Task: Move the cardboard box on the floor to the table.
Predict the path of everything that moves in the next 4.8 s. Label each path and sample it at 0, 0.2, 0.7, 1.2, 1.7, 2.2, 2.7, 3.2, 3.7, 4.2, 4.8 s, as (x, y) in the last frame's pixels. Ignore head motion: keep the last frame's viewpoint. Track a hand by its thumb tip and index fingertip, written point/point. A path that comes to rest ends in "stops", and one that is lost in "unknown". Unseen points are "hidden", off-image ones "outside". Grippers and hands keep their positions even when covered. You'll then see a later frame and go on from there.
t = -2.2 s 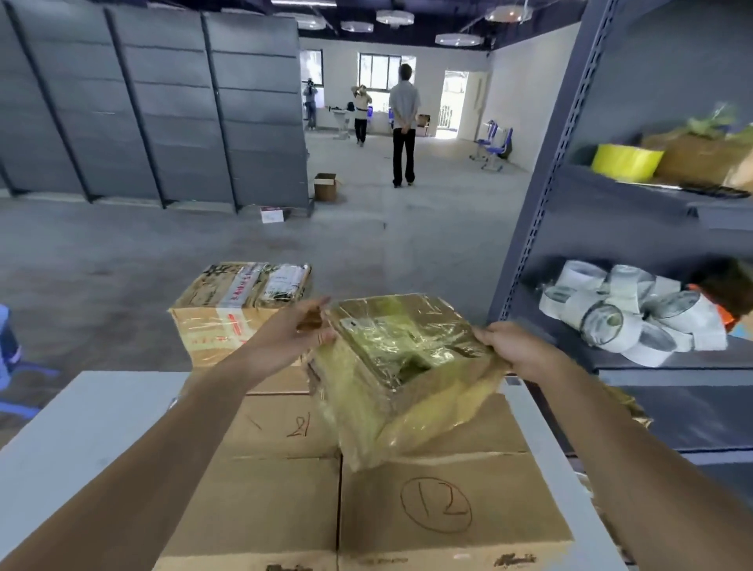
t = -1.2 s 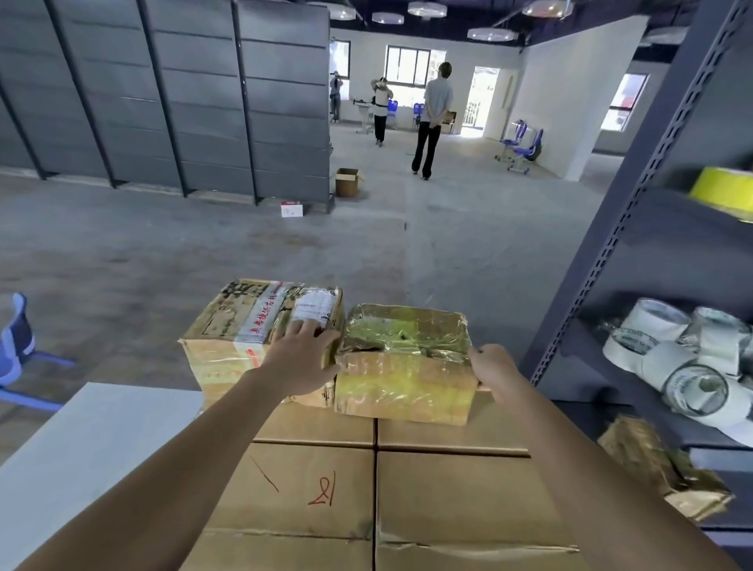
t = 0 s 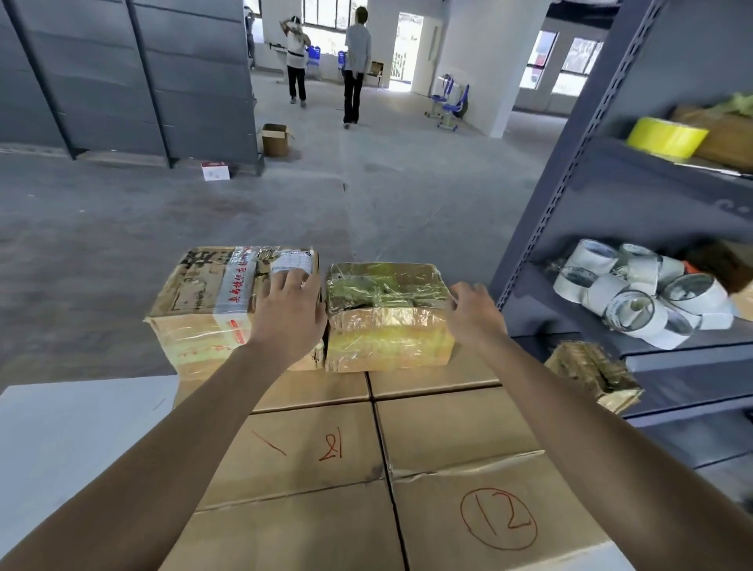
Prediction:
left hand: (319, 304)/(313, 282) (321, 319)/(320, 296) (301, 463)/(292, 422) outside unknown
right hand: (450, 297)/(454, 294) (448, 319)/(447, 305) (416, 415)/(410, 386) outside unknown

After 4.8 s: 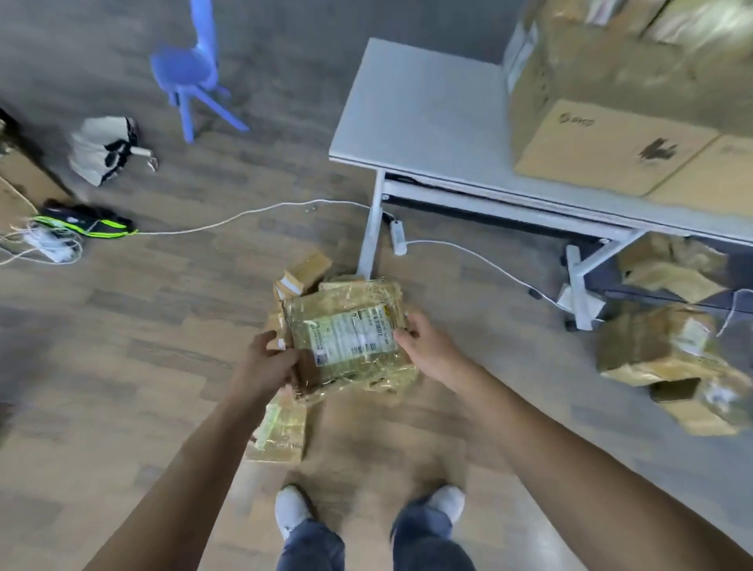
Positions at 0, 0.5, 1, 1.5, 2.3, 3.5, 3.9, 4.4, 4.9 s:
small crumpled taped box with label: (349, 337) (601, 213) outside outside outside outside stops
left hand: (301, 356)/(284, 333) (586, 205)/(569, 195) outside outside outside outside outside outside outside
right hand: (394, 327)/(397, 322) (701, 199)/(687, 194) outside outside outside outside outside outside outside

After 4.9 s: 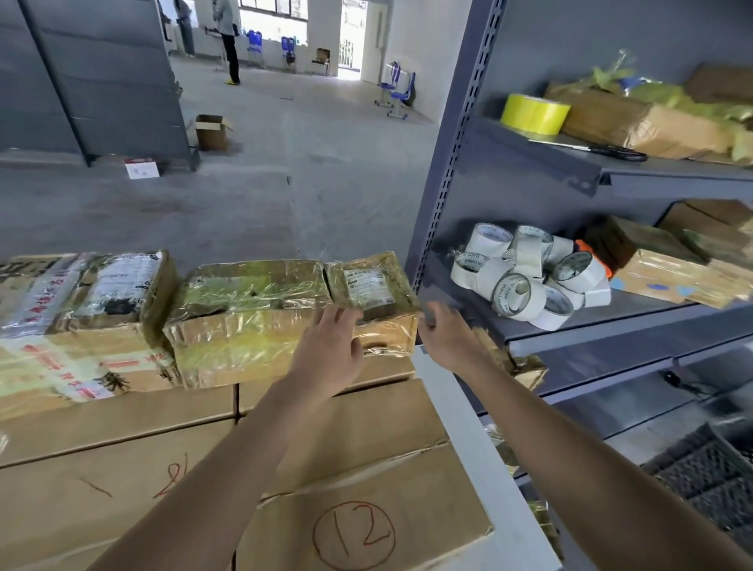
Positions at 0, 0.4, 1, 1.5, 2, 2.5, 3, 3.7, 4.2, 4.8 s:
left hand: (358, 334)/(359, 309) (352, 419)/(345, 382) outside unknown
right hand: (421, 317)/(425, 306) (403, 365)/(398, 339) outside unknown

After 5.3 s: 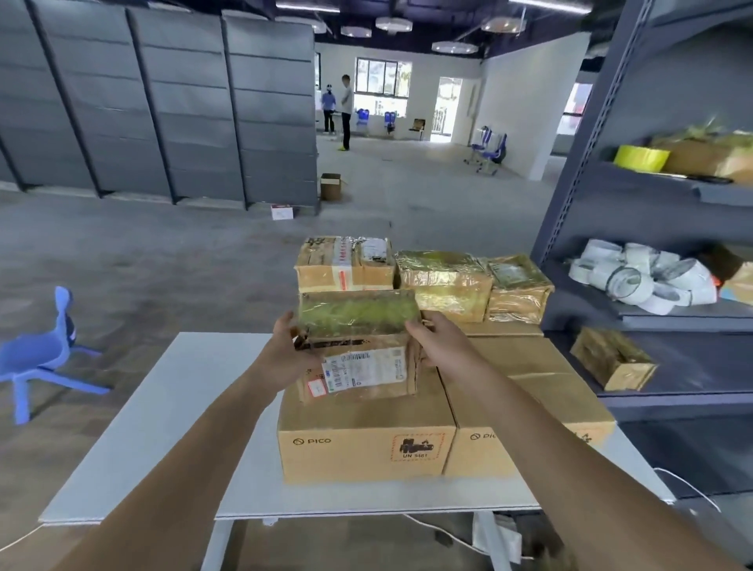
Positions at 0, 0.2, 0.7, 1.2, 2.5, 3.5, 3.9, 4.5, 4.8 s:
box with white label, red sticker and black print: (358, 347) (346, 329) (342, 316) (340, 311) stops
left hand: (323, 359)/(297, 311) (313, 337)/(305, 300) (303, 319)/(307, 288) (312, 302)/(309, 286) (304, 314)/(300, 303) (263, 466)/(242, 419) outside outside outside
right hand: (405, 316)/(414, 312) (385, 294)/(398, 294) (377, 288)/(381, 298) (378, 290)/(385, 291) (374, 293)/(380, 302) (337, 402)/(342, 390) outside outside outside

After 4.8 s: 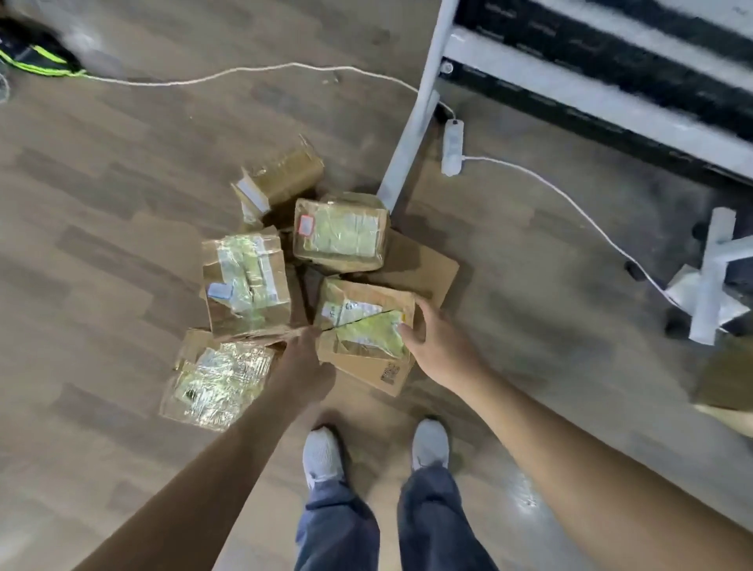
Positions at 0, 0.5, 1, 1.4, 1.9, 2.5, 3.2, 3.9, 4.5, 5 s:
box with diagonal yellow tape: (365, 321) (373, 324) (460, 272) outside hidden hidden hidden hidden hidden hidden
left hand: (317, 364)/(315, 329) (337, 358)/(333, 341) (421, 305)/(402, 305) unknown
right hand: (398, 321)/(413, 294) (406, 324)/(418, 332) (537, 243)/(559, 267) unknown

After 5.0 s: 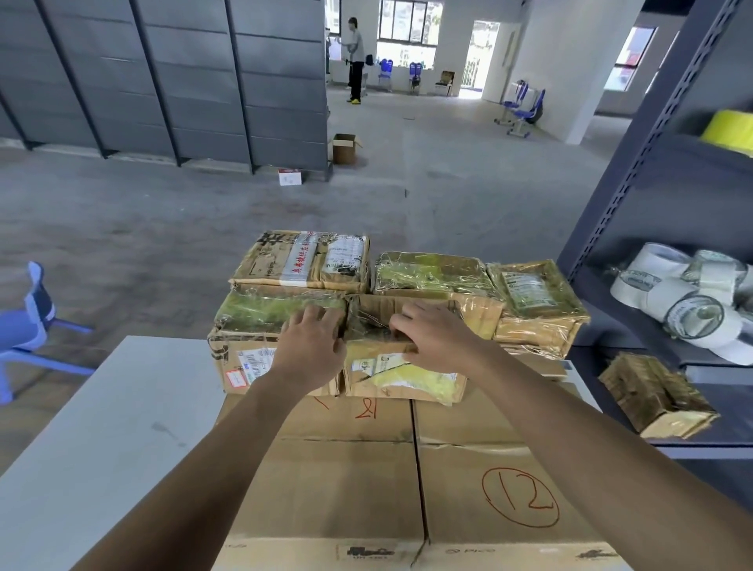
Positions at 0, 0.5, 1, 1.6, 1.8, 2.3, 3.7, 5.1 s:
left hand: (338, 336)/(339, 312) (354, 350)/(350, 310) (354, 350)/(351, 311) (366, 413)/(368, 369) (340, 472)/(338, 417) outside unknown
right hand: (401, 349)/(394, 329) (456, 311)/(460, 296) (453, 320)/(460, 316) (473, 373)/(479, 358) (455, 407)/(457, 383) outside outside outside

